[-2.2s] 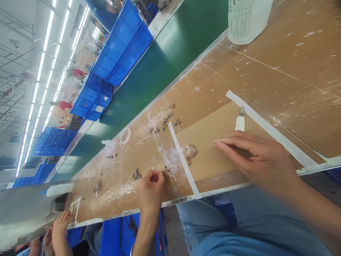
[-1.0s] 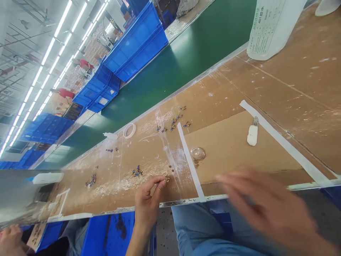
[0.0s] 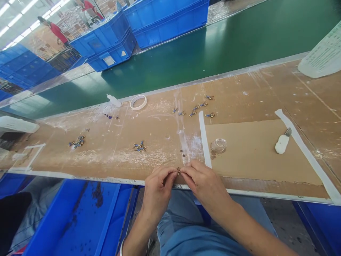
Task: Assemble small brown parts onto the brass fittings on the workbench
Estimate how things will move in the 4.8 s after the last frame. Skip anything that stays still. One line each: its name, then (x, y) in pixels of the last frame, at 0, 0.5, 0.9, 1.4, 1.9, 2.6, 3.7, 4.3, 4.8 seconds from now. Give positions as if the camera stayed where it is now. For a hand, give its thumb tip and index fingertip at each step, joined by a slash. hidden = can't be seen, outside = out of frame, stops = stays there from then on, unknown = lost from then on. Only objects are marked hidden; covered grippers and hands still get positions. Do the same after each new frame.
brass fitting: (178, 171) (178, 172) (175, 171) (172, 173) (173, 172) (209, 150) (190, 158) (182, 168) (184, 167)
left hand: (175, 172)/(180, 174) (174, 172)/(178, 174) (171, 173)/(174, 174) (170, 176)/(172, 177) (170, 175)/(172, 176) (200, 153)/(204, 156) (181, 160)/(181, 161) (175, 170)/(177, 173) (176, 171)/(179, 173)
right hand: (184, 171)/(181, 175) (183, 170)/(183, 176) (194, 167)/(186, 168) (189, 182)/(183, 185) (190, 189)/(183, 188) (266, 157)/(261, 154) (267, 156)/(263, 154) (262, 156)/(257, 156) (261, 155)/(256, 156)

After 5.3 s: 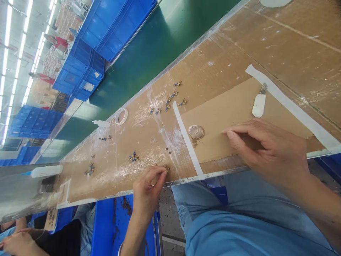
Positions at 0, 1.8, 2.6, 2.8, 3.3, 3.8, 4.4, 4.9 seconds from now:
brass fitting: (168, 169) (156, 102) stops
brass fitting: hidden hidden hidden (138, 160) (151, 158) (172, 139) (191, 127) (193, 126)
left hand: (165, 171)/(168, 174) (139, 123)/(140, 123) (134, 155)/(137, 155) (133, 155)/(137, 151) (146, 156)/(147, 157) (171, 139)/(170, 138) (189, 128)/(191, 128) (190, 127)/(191, 129)
right hand: (232, 133)/(229, 136) (230, 144)/(225, 139) (230, 142)/(226, 141) (232, 140)/(227, 141) (230, 142)/(224, 141) (235, 136)/(226, 136) (237, 134)/(232, 134) (240, 133)/(233, 134)

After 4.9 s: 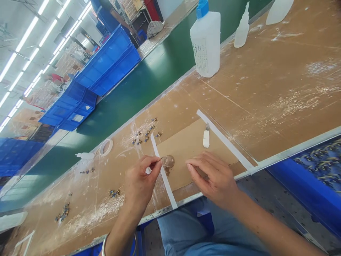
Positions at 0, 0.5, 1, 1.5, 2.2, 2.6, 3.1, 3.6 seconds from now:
brass fitting: (163, 160) (145, 183) (147, 184) (147, 185) (146, 188) (155, 226) (159, 246) (153, 242)
small brown disc: hidden hidden hidden (148, 184) (147, 188) (156, 226) (155, 249) (147, 246)
left hand: (159, 162)/(161, 163) (144, 185)/(142, 187) (147, 184)/(146, 187) (148, 183)/(146, 186) (146, 191)/(145, 190) (154, 236)/(151, 230) outside/(160, 255) outside
right hand: (191, 166)/(186, 167) (191, 168)/(186, 168) (191, 168)/(187, 168) (191, 168)/(187, 168) (194, 170)/(188, 169) (167, 224)/(159, 225) (171, 244)/(160, 249) (173, 225)/(158, 230)

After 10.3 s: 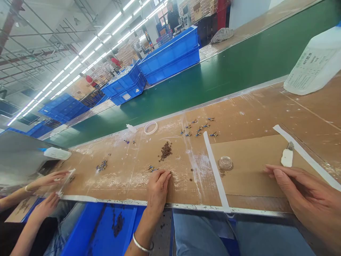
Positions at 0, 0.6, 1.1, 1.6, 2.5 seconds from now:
left hand: (167, 174)/(170, 172) (182, 179)/(186, 180) (180, 185)/(185, 181) (181, 186)/(187, 182) (176, 181)/(179, 178)

